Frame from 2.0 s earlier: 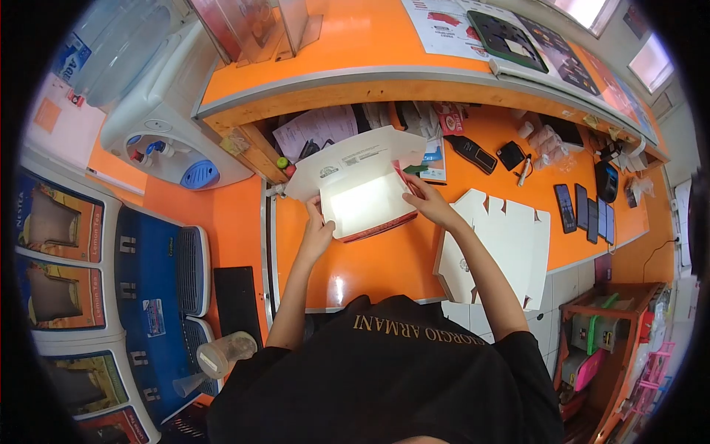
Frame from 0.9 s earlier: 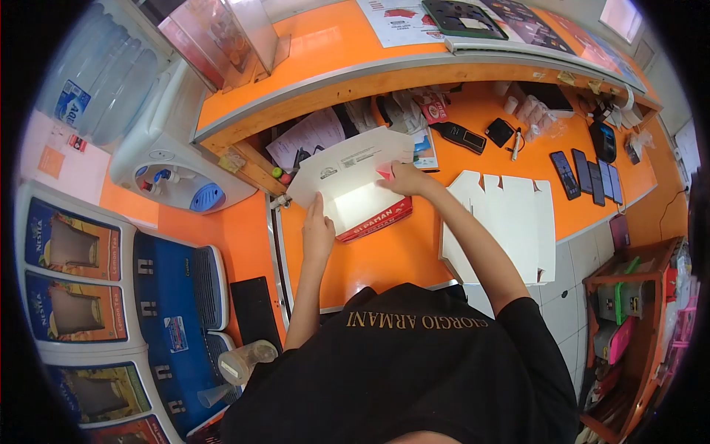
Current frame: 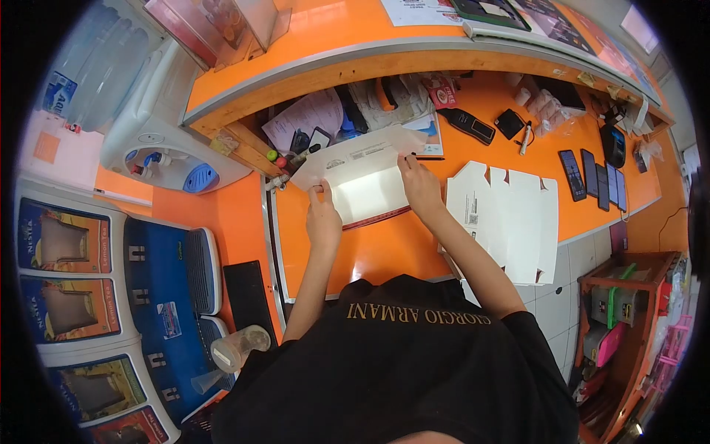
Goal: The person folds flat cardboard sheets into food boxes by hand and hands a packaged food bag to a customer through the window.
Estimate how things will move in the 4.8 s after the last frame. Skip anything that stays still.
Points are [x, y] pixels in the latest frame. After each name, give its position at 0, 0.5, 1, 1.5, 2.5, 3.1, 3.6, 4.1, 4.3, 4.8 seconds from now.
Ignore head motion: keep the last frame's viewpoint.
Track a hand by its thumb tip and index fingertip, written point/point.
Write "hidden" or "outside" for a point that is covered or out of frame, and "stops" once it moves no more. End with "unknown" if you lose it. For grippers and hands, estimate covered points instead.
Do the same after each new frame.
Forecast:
red and white cardboard food box: [365, 183] [365, 181] [390, 182] stops
red and white cardboard food box: [506, 224] [501, 224] [504, 225] [546, 256] [618, 321] [541, 352] [540, 338] [522, 341] [507, 336] [492, 329]
left hand: [326, 206]/[322, 179] [330, 206]/[320, 178] [368, 195]/[354, 173] [520, 218]/[520, 203] [588, 297]/[600, 284] [524, 328]/[529, 323] [512, 331]/[509, 334] [508, 338]/[506, 338] [492, 334]/[492, 333] [484, 332]/[491, 327]
right hand: [408, 171]/[404, 155] [518, 188]/[549, 180] [557, 196]/[563, 190] [498, 305]/[504, 293] [593, 344]/[595, 346] [557, 365]/[561, 356] [543, 359]/[556, 351] [522, 366]/[536, 356] [511, 356]/[524, 347] [502, 342]/[515, 334]

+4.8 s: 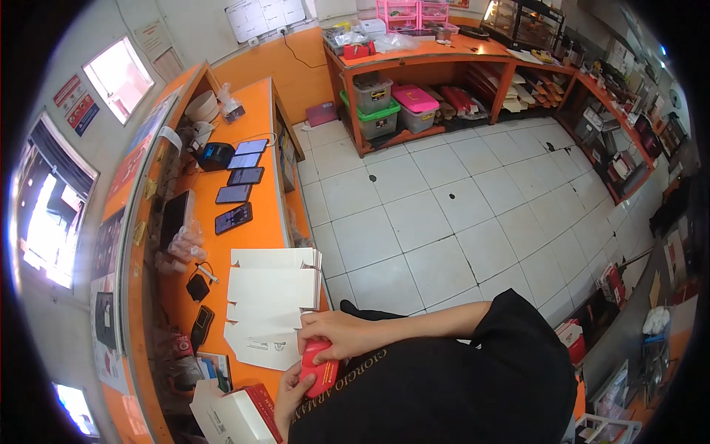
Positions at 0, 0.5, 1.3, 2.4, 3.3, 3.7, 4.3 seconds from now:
red and white cardboard food box: [314, 360] [312, 364] [318, 307] [254, 320] [248, 311] [294, 335] [261, 365]
left hand: [314, 371]/[318, 357] [316, 375]/[321, 368] [255, 350]/[267, 321] [245, 315]/[236, 299] [284, 326]/[262, 300] [305, 354]/[305, 333] [273, 379]/[272, 372]
right hand: [317, 358]/[308, 347] [320, 369]/[311, 351] [335, 218]/[352, 238] [272, 327]/[263, 300] [281, 322]/[278, 314] [283, 305]/[266, 281] [273, 355]/[265, 352]

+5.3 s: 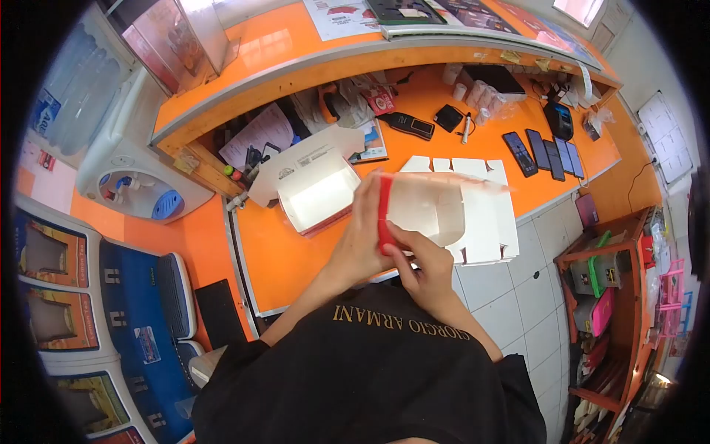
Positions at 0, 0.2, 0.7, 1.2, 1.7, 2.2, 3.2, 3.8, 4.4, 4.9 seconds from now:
red and white cardboard food box: [422, 209] [377, 183] [338, 185] [319, 171] [308, 185] [309, 184] [314, 185] [316, 185] [321, 181] [321, 181]
red and white cardboard food box: [479, 216] [479, 216] [479, 216] [479, 216] [479, 216] [479, 216] [479, 216] [479, 216] [457, 210] [510, 227]
left hand: [411, 247]/[378, 169] [366, 239]/[316, 157] [315, 227]/[281, 175] [304, 210]/[275, 176] [278, 217]/[263, 185] [280, 212]/[269, 183] [282, 209]/[273, 184] [284, 213]/[275, 187] [332, 198]/[312, 171] [455, 196]/[460, 196]
right hand: [394, 243]/[396, 225] [400, 231]/[428, 184] [367, 211]/[396, 155] [356, 152]/[360, 128] [343, 177]/[339, 152] [340, 177]/[339, 161] [354, 166]/[350, 151] [371, 157]/[383, 146] [495, 176]/[504, 167] [440, 275]/[440, 265]

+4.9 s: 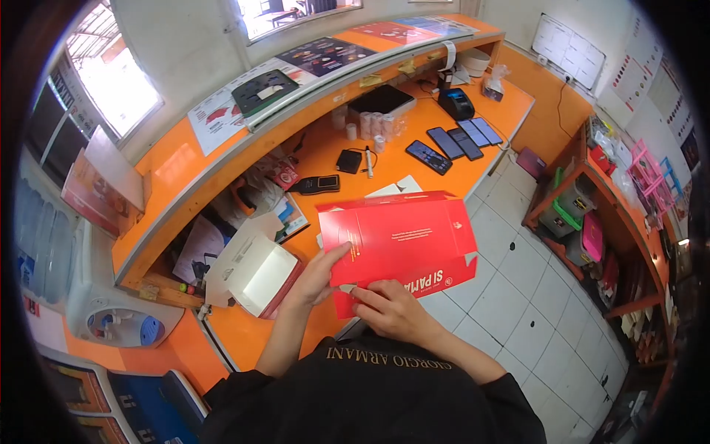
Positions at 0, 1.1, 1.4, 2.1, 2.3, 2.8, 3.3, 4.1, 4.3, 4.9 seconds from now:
red and white cardboard food box: [399, 246] [350, 243] [369, 265] [369, 278] [388, 250] [386, 260] [354, 270] [346, 258] [355, 248] [350, 261]
left hand: [347, 242]/[358, 237] [363, 279]/[371, 256] [357, 286]/[363, 275] [361, 287]/[365, 280] [335, 245]/[308, 212] [350, 256]/[360, 249] [354, 244]/[359, 231] [367, 265]/[377, 249] [359, 272]/[367, 243] [342, 287]/[351, 281]
right hand: [367, 311]/[360, 304] [391, 266]/[386, 253] [382, 281]/[376, 263] [376, 298]/[378, 276] [417, 267]/[434, 239] [369, 305]/[366, 273] [380, 269]/[395, 249] [373, 269]/[377, 258] [366, 270]/[371, 261] [369, 292]/[367, 281]

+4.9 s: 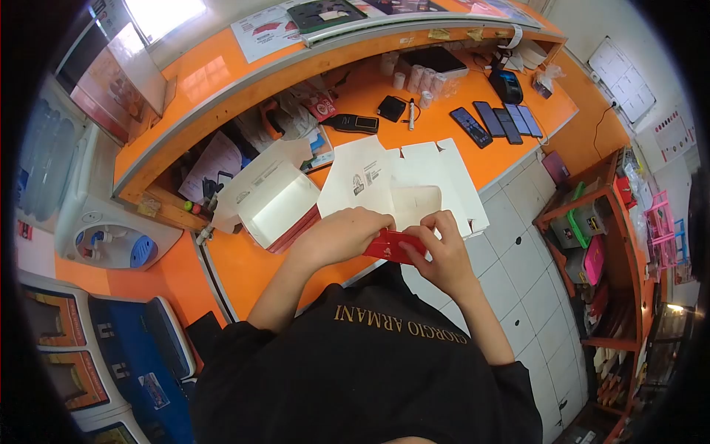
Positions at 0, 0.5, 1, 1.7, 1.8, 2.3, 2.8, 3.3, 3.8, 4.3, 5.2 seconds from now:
red and white cardboard food box: [390, 205] [396, 195] [370, 193] [258, 185] [259, 179] [250, 201] [255, 205] [254, 205] [251, 203] [256, 204] [256, 206]
left hand: [377, 231]/[387, 227] [379, 230]/[387, 227] [370, 236]/[309, 182] [269, 233]/[227, 199] [274, 233]/[231, 198] [244, 240]/[225, 219] [241, 240]/[227, 217] [237, 240]/[225, 217] [232, 239]/[218, 216] [237, 239]/[221, 216] [240, 241]/[224, 218]
right hand: [407, 243]/[409, 230] [409, 241]/[408, 234] [348, 259]/[346, 238] [301, 181]/[303, 146] [295, 163]/[301, 137] [289, 192]/[281, 161] [299, 189]/[285, 171] [295, 198]/[277, 171] [288, 176]/[282, 163] [295, 183]/[278, 164] [298, 182]/[280, 168]

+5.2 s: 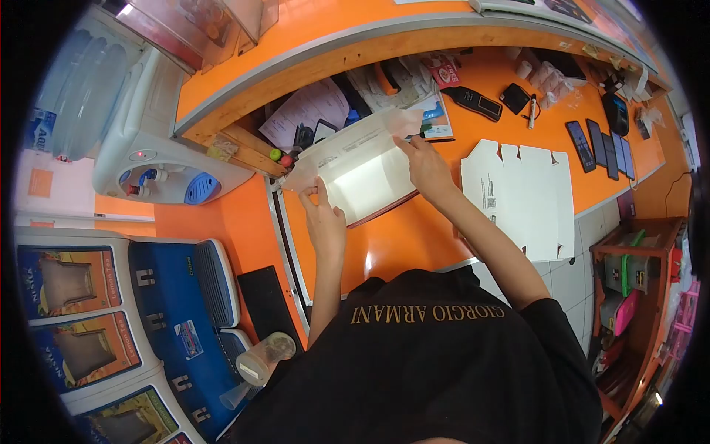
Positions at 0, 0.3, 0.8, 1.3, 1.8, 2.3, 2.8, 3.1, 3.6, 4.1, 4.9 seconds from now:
red and white cardboard food box: [521, 201] [521, 201] [514, 199] [534, 217] [564, 260] [578, 177] [569, 197] [564, 225] [513, 303] [504, 322] [508, 320]
left hand: [332, 207]/[317, 176] [341, 202]/[320, 175] [361, 230]/[355, 209] [494, 233]/[497, 219] [569, 242]/[566, 217] [574, 283]/[583, 268] [575, 283]/[585, 266] [557, 291]/[575, 265] [494, 325]/[510, 309] [495, 326]/[493, 323] [515, 320]/[516, 316]
right hand: [416, 157]/[399, 135] [408, 155]/[399, 132] [548, 188]/[578, 178] [589, 200]/[597, 199] [514, 312]/[522, 309] [575, 294]/[594, 282] [569, 301]/[576, 298] [566, 298]/[575, 291] [543, 320]/[551, 301] [520, 338]/[532, 323] [512, 354]/[540, 325]

